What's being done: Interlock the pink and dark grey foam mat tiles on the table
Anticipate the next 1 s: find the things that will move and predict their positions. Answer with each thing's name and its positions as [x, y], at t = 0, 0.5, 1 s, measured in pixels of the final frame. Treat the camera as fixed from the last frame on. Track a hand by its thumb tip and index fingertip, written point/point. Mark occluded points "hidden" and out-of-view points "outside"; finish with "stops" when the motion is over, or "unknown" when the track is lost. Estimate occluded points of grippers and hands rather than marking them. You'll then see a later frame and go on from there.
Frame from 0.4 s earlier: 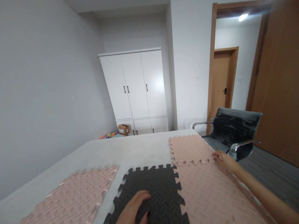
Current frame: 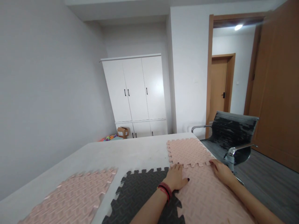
left hand: [189, 179]/[183, 165] [199, 181]/[187, 165] [201, 181]/[187, 165]

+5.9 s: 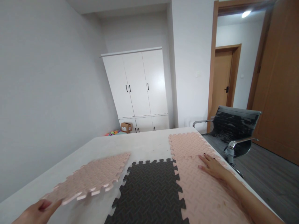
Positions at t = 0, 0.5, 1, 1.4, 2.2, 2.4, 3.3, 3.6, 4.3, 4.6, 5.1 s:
pink foam mat tile: hidden hidden hidden [137, 187] [139, 185] [140, 172] [152, 148] [152, 143] [155, 145] stops

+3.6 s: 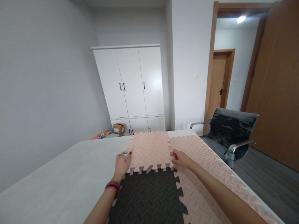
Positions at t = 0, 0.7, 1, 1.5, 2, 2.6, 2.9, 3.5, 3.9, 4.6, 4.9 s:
left hand: [130, 154]/[126, 152] [144, 166]/[145, 160] [158, 183]/[152, 171] [158, 185]/[153, 170] [158, 186]/[158, 171] [161, 188]/[163, 167] [165, 184]/[166, 169] [165, 184]/[166, 170] [168, 182]/[167, 171] stops
right hand: [175, 162]/[172, 157] [177, 164]/[173, 159] [177, 166]/[172, 164] [178, 175]/[171, 174] [177, 177]/[172, 177] [180, 172]/[173, 166] [180, 172]/[172, 165] [178, 169]/[171, 165] [177, 168]/[172, 167] [174, 163]/[171, 160] [174, 161]/[173, 161]

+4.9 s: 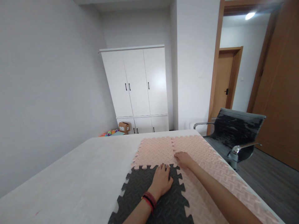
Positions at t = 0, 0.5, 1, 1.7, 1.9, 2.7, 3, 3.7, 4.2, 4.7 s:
left hand: [172, 177]/[170, 166] [171, 177]/[169, 165] [151, 171]/[148, 165] [144, 171]/[144, 166] [141, 172]/[139, 167] [147, 174]/[145, 166] [147, 175]/[145, 166] [147, 175]/[145, 167] [148, 177]/[145, 167] [149, 178]/[147, 169]
right hand: [177, 159]/[175, 159] [172, 153]/[172, 152] [170, 149]/[172, 148] [170, 149]/[172, 148] [170, 149]/[172, 148] [169, 144]/[171, 142] [168, 141]/[169, 139] [165, 160]/[160, 159] [175, 171]/[166, 165] [176, 176]/[168, 169]

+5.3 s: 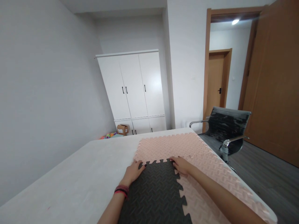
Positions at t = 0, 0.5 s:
left hand: [145, 165]/[143, 162] [163, 164]/[160, 159]

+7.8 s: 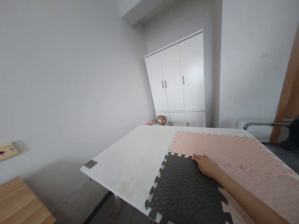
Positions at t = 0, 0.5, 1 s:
right hand: [199, 164]/[192, 159] [202, 163]/[195, 158] [285, 179]/[274, 174]

